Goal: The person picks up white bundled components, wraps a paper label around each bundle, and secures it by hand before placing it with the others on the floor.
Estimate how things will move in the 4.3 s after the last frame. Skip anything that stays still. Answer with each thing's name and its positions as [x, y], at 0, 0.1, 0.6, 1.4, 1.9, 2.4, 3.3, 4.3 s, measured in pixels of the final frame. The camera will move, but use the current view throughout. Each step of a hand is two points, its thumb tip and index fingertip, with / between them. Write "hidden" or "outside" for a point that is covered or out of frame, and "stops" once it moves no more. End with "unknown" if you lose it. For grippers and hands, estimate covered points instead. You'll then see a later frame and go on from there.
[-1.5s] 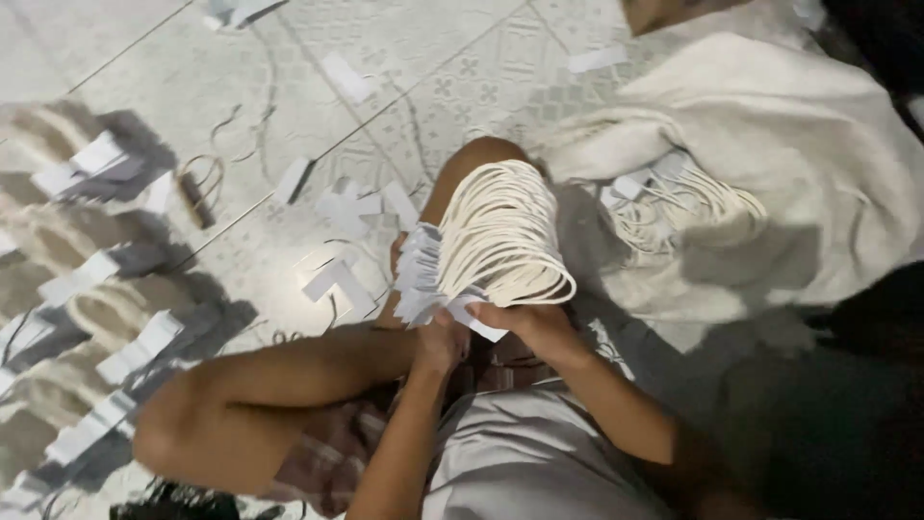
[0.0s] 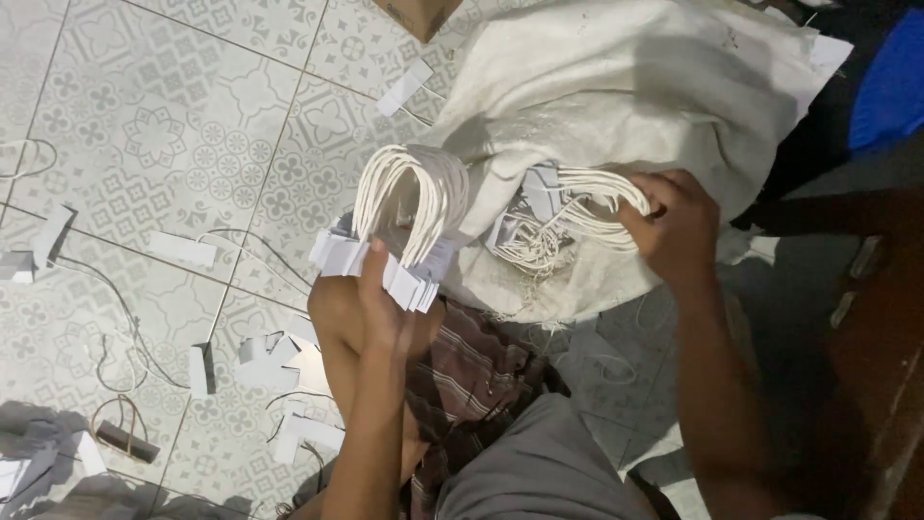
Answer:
large bundle of white cord handles with paper tabs: [399, 228] [404, 226] [411, 225] [402, 212] [404, 212] [406, 215] [377, 222] [111, 451]
small bunch of white cord handles with paper tabs: [589, 199] [600, 202] [590, 224] [632, 236] [641, 200] [625, 214] [706, 229] [138, 416]
left hand: [382, 237]/[401, 228] [378, 240]/[402, 229] [379, 239]/[408, 226] [355, 232]/[389, 214] [360, 232]/[396, 211] [363, 239]/[395, 212] [337, 259]/[365, 217] [98, 485]/[104, 496]
right hand: [619, 202]/[630, 183] [626, 199]/[639, 179] [618, 220]/[621, 197] [679, 220]/[687, 237] [712, 195]/[705, 219] [674, 203]/[668, 226] [772, 197]/[757, 185] [215, 296]/[234, 301]

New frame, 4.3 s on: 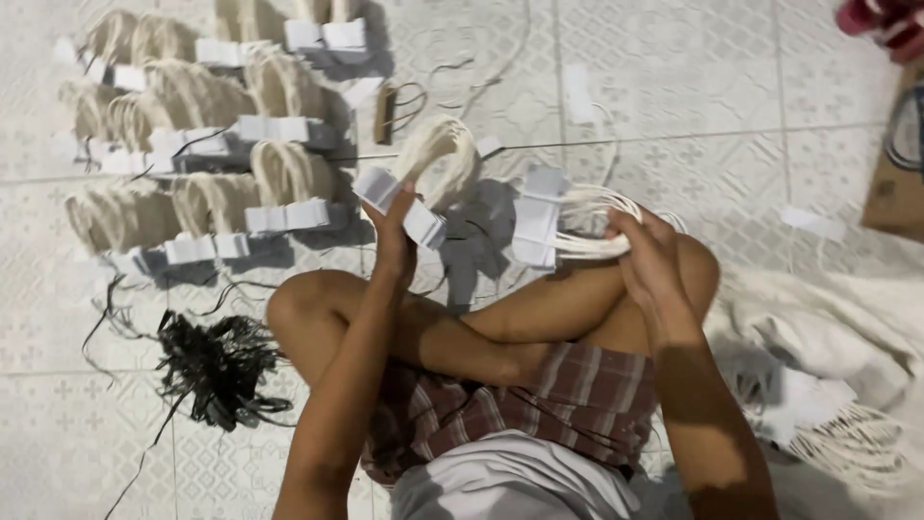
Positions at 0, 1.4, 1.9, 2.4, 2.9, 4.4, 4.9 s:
large bundle of white cord handles with paper tabs: [423, 179] [416, 175] [414, 173] [422, 171] [453, 169] [460, 157] [454, 153]
small bunch of white cord handles with paper tabs: [575, 221] [509, 174] stops
single white cord handle with paper tab: hidden hidden [523, 189] [538, 170] [444, 175] [452, 155] [435, 156]
left hand: [410, 185]/[375, 185] [403, 177]/[371, 184] [403, 171]/[366, 182] [408, 172]/[375, 183] [438, 184]/[401, 174] [416, 172]/[414, 173] [401, 185]/[416, 179]
right hand: [609, 212]/[612, 227] [503, 224]/[502, 186] [509, 211]/[510, 180] [518, 185]/[527, 152] [432, 214]/[421, 184] [442, 192]/[437, 166] [418, 205]/[413, 179]

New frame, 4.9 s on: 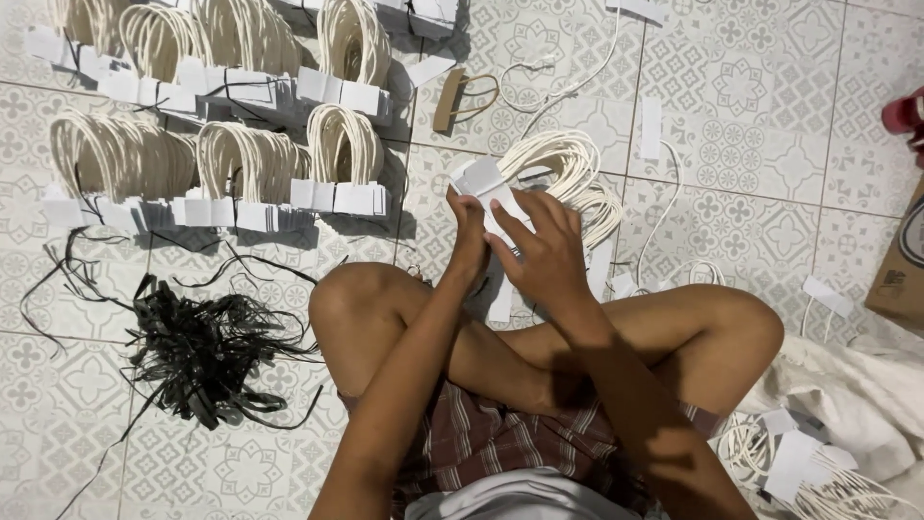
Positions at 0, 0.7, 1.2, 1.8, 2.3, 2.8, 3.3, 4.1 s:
left hand: [452, 198]/[450, 185] [454, 205]/[451, 174] [488, 197]/[454, 179] [497, 191]/[454, 184] [507, 191]/[459, 178] [520, 206]/[465, 176] [515, 207]/[471, 175] [506, 199]/[453, 195]
right hand: [485, 232]/[489, 205] [486, 233]/[498, 196] [490, 241]/[499, 200] [495, 265]/[498, 216] [513, 263]/[510, 234] [477, 226]/[521, 146] [490, 211]/[498, 159] [573, 206]/[589, 177]

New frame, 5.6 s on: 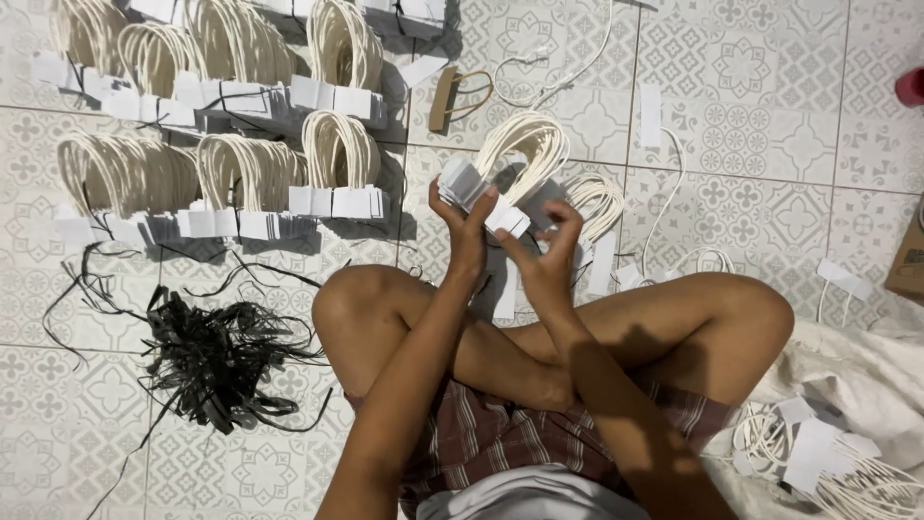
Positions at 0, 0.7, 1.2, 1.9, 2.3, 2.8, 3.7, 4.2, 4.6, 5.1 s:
large bundle of white cord handles with paper tabs: [502, 173] [517, 188] [546, 206] [564, 221] [562, 222] [563, 222] [555, 210] [541, 199] [533, 197] [517, 191]
left hand: [494, 193]/[437, 182] [505, 220]/[465, 187] [508, 235]/[477, 187] [544, 285]/[521, 198] [542, 286]/[518, 201] [545, 281]/[521, 205] [539, 229]/[494, 173] [525, 229]/[467, 170] [523, 223]/[458, 171] [523, 208]/[448, 171]
right hand: [499, 231]/[547, 205] [498, 231]/[550, 207] [507, 255]/[551, 210] [560, 279]/[585, 208] [559, 294]/[572, 221] [556, 287]/[576, 222] [532, 256]/[553, 221] [536, 236]/[525, 221] [527, 234]/[514, 230] [522, 232]/[590, 207]

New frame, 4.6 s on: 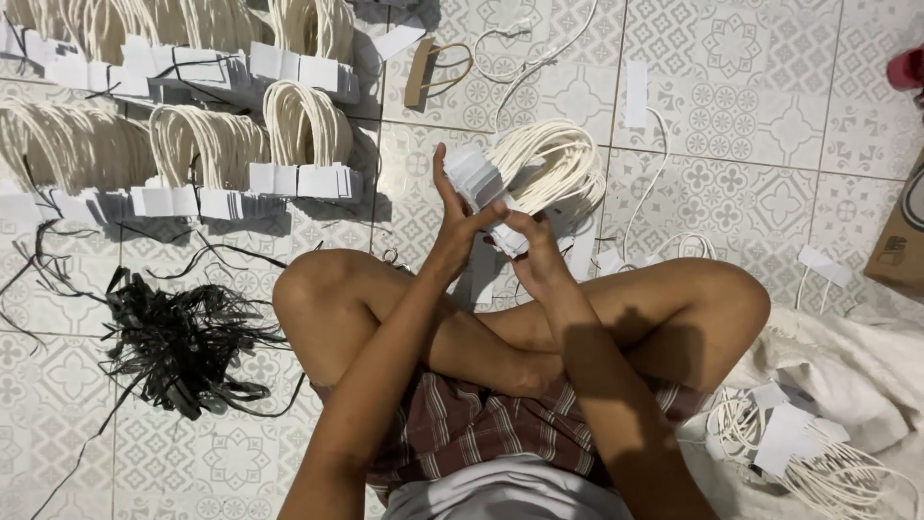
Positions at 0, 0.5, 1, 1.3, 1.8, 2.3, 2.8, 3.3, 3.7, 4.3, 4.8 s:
large bundle of white cord handles with paper tabs: [520, 176] [502, 169] [523, 167] [522, 167] [519, 168] [508, 166] [448, 163] [453, 175] [463, 181] [476, 187] [463, 167]
single white cord handle with paper tab: hidden hidden hidden hidden hidden hidden hidden hidden [565, 195] [613, 188] [597, 185]
left hand: [508, 203]/[441, 147] [508, 188]/[431, 147] [516, 195]/[452, 148] [513, 196]/[452, 150] [517, 200]/[455, 150] [505, 194]/[444, 150] [455, 175]/[378, 169] [460, 187]/[381, 171] [467, 189]/[388, 170] [489, 199]/[400, 174] [469, 183]/[389, 159]
right hand: [512, 215]/[500, 210] [506, 213]/[578, 187] [470, 191]/[501, 148] [468, 188]/[499, 154] [458, 197]/[489, 157] [482, 207]/[523, 129] [571, 208]/[577, 188] [549, 240]/[542, 209] [560, 235]/[551, 209] [584, 229]/[605, 188] [581, 222]/[594, 179]

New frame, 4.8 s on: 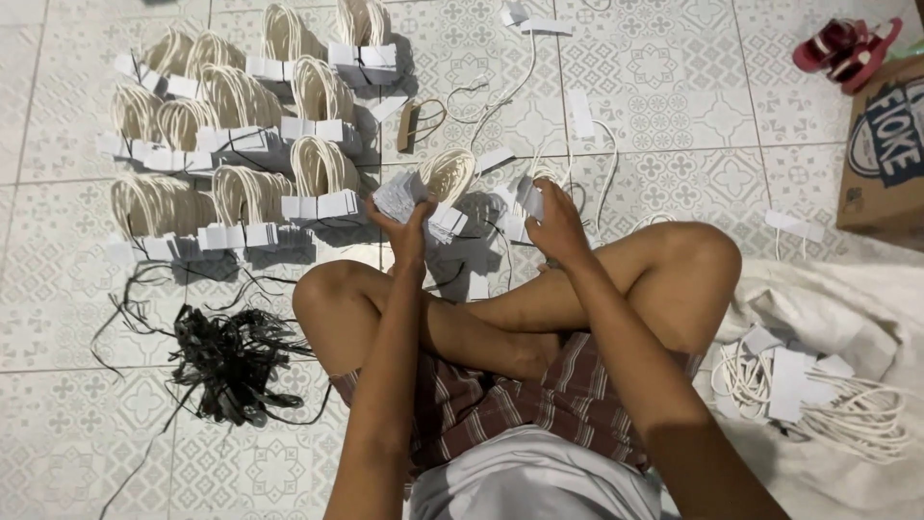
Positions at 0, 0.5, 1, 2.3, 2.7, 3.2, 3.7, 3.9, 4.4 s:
large bundle of white cord handles with paper tabs: [429, 192] [437, 195] [438, 191] [446, 198] [445, 201] [453, 198] stops
single white cord handle with paper tab: [537, 188] [530, 190] [539, 183] [552, 194] [533, 195] [457, 198] [453, 191] stops
left hand: [433, 201]/[373, 197] [439, 204]/[382, 193] [442, 200]/[383, 191] [442, 210]/[391, 189] [449, 207]/[392, 195] [449, 208]/[399, 191] stops
right hand: [533, 220]/[534, 184] [519, 203]/[536, 191] [536, 187]/[526, 200] [557, 178]/[546, 182] [518, 208]/[547, 170] [435, 219]/[450, 191] [435, 202]/[442, 181] [434, 203]/[451, 174] [436, 206]/[445, 181]

